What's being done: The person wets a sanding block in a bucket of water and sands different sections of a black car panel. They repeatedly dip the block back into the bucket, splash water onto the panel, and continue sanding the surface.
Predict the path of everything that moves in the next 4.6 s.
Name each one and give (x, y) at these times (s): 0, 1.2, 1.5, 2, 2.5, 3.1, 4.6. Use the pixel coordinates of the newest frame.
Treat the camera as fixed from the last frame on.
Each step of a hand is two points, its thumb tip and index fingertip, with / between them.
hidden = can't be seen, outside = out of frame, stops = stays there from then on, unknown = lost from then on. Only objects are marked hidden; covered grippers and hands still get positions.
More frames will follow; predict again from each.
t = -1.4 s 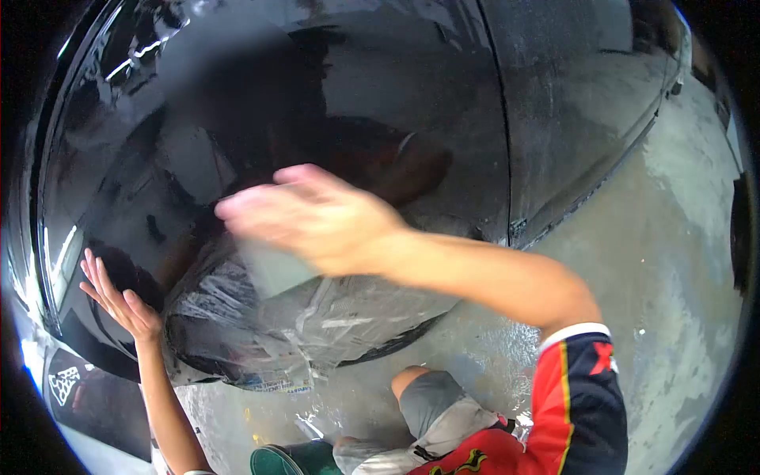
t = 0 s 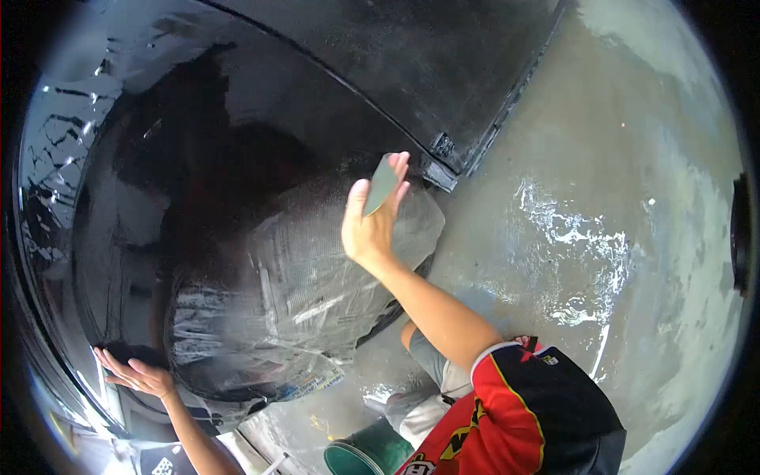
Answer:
gray-green sandpaper sheet: (381, 185) (171, 131) (167, 249) (191, 277) (205, 104) (92, 60) (261, 110)
left hand: (125, 355)/(98, 344) (126, 365)/(99, 358) (125, 369)/(98, 363) (124, 368)/(99, 357) (125, 366)/(99, 357) (127, 369)/(101, 364) (128, 371)/(103, 366)
right hand: (360, 178)/(398, 152) (188, 144)/(138, 94) (188, 234)/(131, 237) (199, 253)/(155, 252) (219, 139)/(183, 76) unknown

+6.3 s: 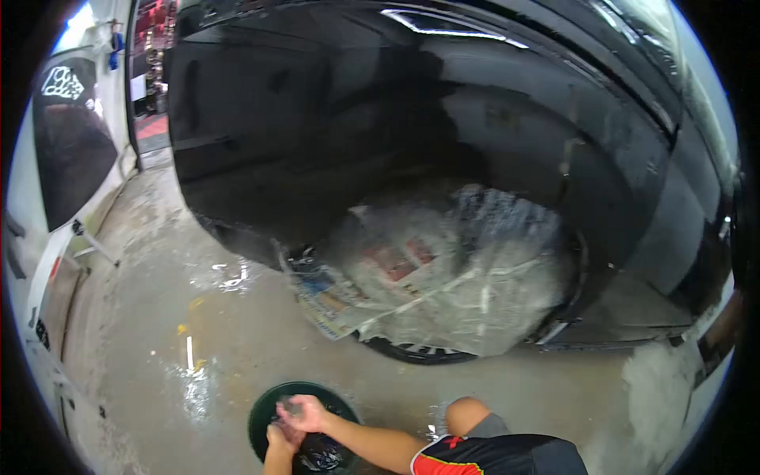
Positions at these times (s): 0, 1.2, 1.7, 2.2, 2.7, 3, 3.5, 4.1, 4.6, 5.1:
gray-green sandpaper sheet: (291, 408) (650, 153) (657, 164) (655, 155) (631, 219) (601, 147) (659, 158) (625, 242) (624, 134) (615, 126)
left hand: (277, 412)/(290, 408) (353, 383)/(344, 382) (351, 381)/(340, 380) (342, 380)/(334, 379) (355, 381)/(348, 386) (351, 383)/(343, 386) stops
right hand: (291, 394)/(279, 395) (648, 163)/(653, 137) (655, 175)/(663, 151) (646, 155)/(667, 153) (628, 222)/(639, 198) (605, 156)/(611, 126) (652, 155)/(668, 151) (616, 237)/(637, 228) (623, 141)/(630, 115) (615, 142)/(620, 111)

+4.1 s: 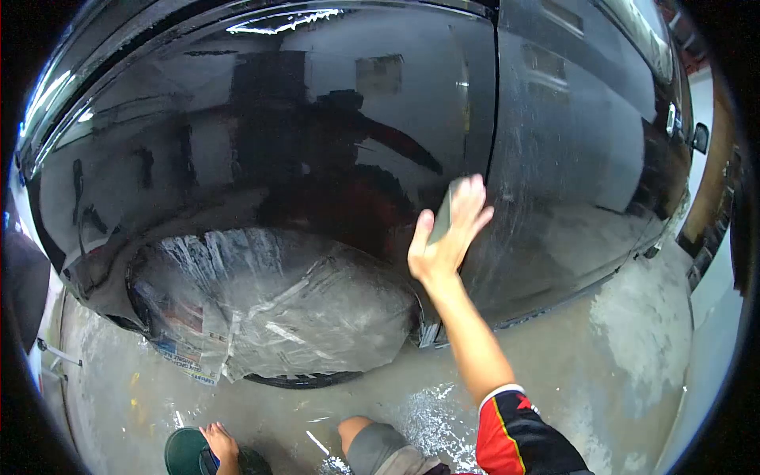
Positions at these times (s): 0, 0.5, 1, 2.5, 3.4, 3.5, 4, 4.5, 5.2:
gray-green sandpaper sheet: (445, 211) (319, 48) (281, 52) hidden (162, 120) (296, 85) (80, 161) (45, 193) (39, 200)
left hand: (216, 423)/(215, 426) (214, 422)/(216, 425) (217, 422)/(219, 425) outside (186, 382)/(204, 377) (227, 450)/(243, 441) (246, 468)/(257, 461) outside outside
right hand: (424, 209)/(467, 178) (327, 60)/(310, 11) (303, 73)/(268, 26) (229, 462)/(235, 461) (186, 96)/(152, 91) (321, 82)/(268, 54) (90, 144)/(72, 134) (49, 184)/(37, 175) (43, 194)/(31, 188)

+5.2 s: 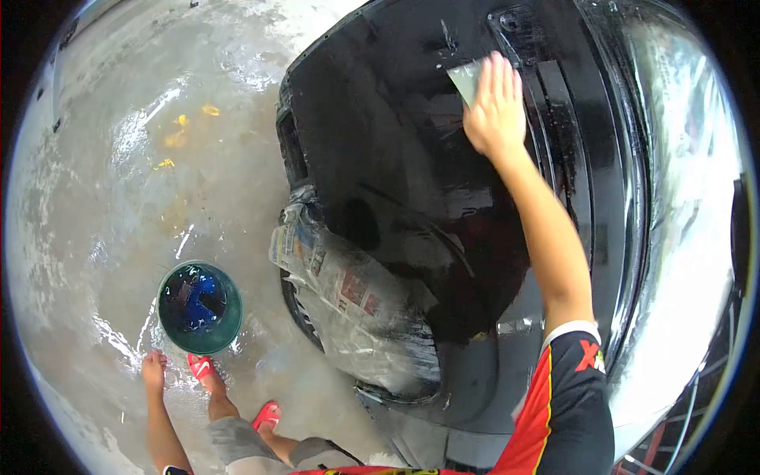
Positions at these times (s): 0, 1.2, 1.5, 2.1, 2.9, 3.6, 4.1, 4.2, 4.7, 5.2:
gray-green sandpaper sheet: (469, 82) (451, 219) (386, 66) (425, 219) (447, 307) (325, 372) (150, 317) (149, 321) (346, 211) (512, 286)
left hand: (156, 348)/(164, 356) (190, 398)/(199, 399) (176, 399)/(184, 400) (162, 339)/(169, 342) (204, 385)/(203, 386) (318, 384)/(322, 379) (146, 317)/(145, 308) (147, 321)/(142, 310) (338, 245)/(317, 226) (519, 298)/(509, 276)
right hand: (479, 96)/(492, 57) (471, 215)/(464, 172) (401, 67)/(383, 35) (442, 223)/(434, 190) (453, 309)/(464, 288) (321, 371)/(316, 371) (206, 288)/(209, 280) (208, 300)/(211, 296) (388, 247)/(386, 232) (514, 396)/(519, 387)

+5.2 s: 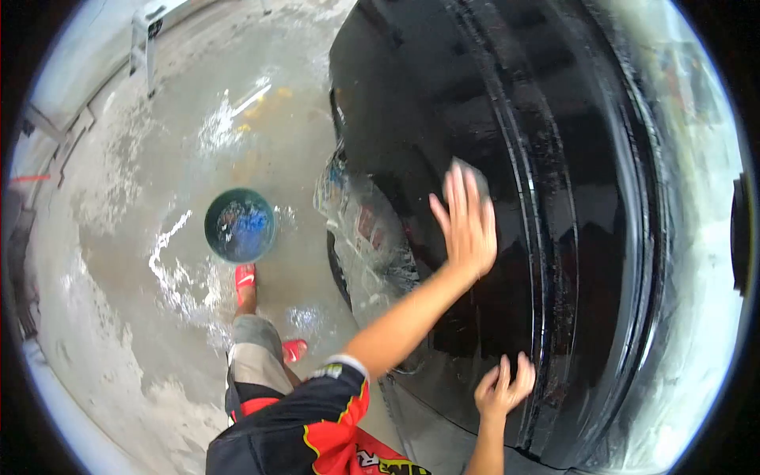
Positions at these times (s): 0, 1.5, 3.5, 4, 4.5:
gray-green sandpaper sheet: (474, 182) hidden hidden hidden (374, 28)

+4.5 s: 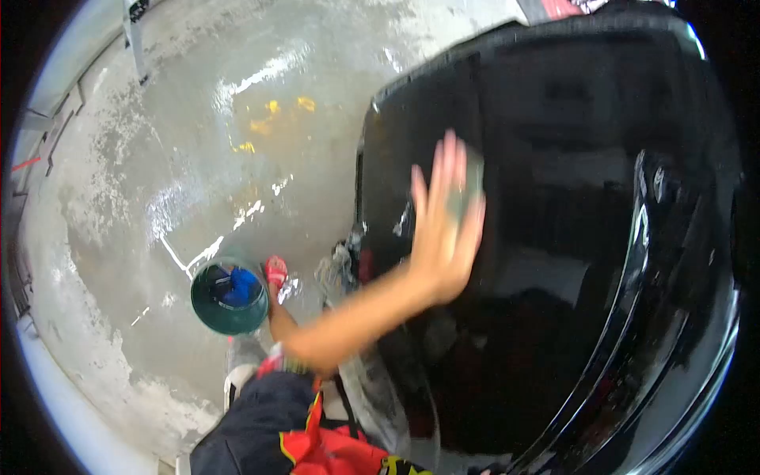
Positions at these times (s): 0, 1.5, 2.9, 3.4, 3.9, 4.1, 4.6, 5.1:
gray-green sandpaper sheet: (468, 182) (370, 285) hidden hidden (615, 96) (592, 291) (499, 453) (471, 463)
left hand: (480, 203)/(462, 149) (380, 288)/(366, 273) unknown

